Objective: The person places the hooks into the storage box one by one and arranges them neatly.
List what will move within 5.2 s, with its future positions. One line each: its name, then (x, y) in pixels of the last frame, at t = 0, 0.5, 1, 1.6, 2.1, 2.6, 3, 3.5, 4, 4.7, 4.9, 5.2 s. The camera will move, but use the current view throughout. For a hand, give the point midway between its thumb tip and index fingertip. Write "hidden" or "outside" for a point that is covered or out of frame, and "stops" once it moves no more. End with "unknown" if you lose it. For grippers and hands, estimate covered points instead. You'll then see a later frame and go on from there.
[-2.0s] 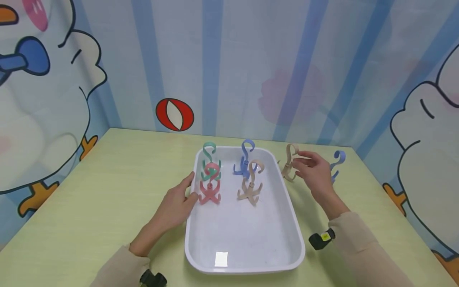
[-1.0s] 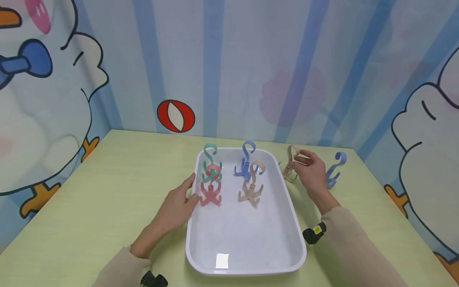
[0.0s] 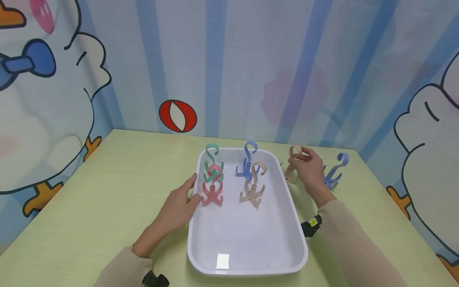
beige plastic swivel hook: (290, 167) (291, 167) (291, 168) (294, 168) (297, 167) (298, 167) (300, 165) (299, 164) (298, 164) (294, 167) (291, 169) (286, 170)

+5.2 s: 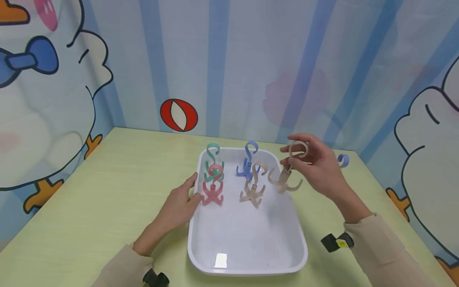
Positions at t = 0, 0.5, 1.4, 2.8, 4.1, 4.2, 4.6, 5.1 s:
beige plastic swivel hook: (287, 171) (273, 175) (256, 183) (226, 200) (213, 213) stops
right hand: (282, 149) (268, 154) (249, 163) (219, 182) (207, 196) stops

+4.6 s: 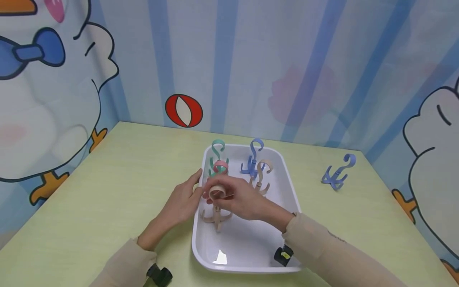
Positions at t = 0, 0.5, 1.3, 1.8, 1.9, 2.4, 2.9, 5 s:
right hand: (210, 193) (209, 191) (215, 181) (231, 169) (236, 168) (257, 166) (275, 166) (331, 167)

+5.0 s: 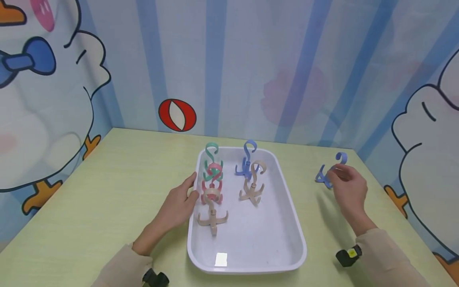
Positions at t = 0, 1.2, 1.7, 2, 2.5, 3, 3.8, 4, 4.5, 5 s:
blue plastic swivel hook: (329, 172) (329, 172) (330, 172) (331, 173) (331, 172) (331, 172) (322, 170) (321, 170) (315, 170) (308, 170)
right hand: (323, 165) (334, 161) (329, 157) (328, 156) (325, 158) (324, 157) (318, 153) (316, 153) (310, 153) (304, 153)

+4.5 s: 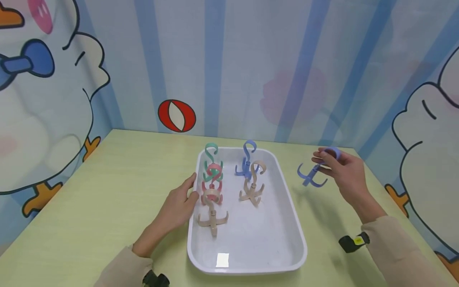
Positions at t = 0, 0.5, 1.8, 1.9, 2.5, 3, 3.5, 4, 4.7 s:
blue plastic swivel hook: (315, 170) (308, 170) (296, 174) (294, 176) (277, 196) (267, 206) (262, 210) stops
right hand: (310, 153) (304, 153) (293, 159) (291, 160) (273, 176) (262, 187) (257, 194) (257, 196) (260, 194)

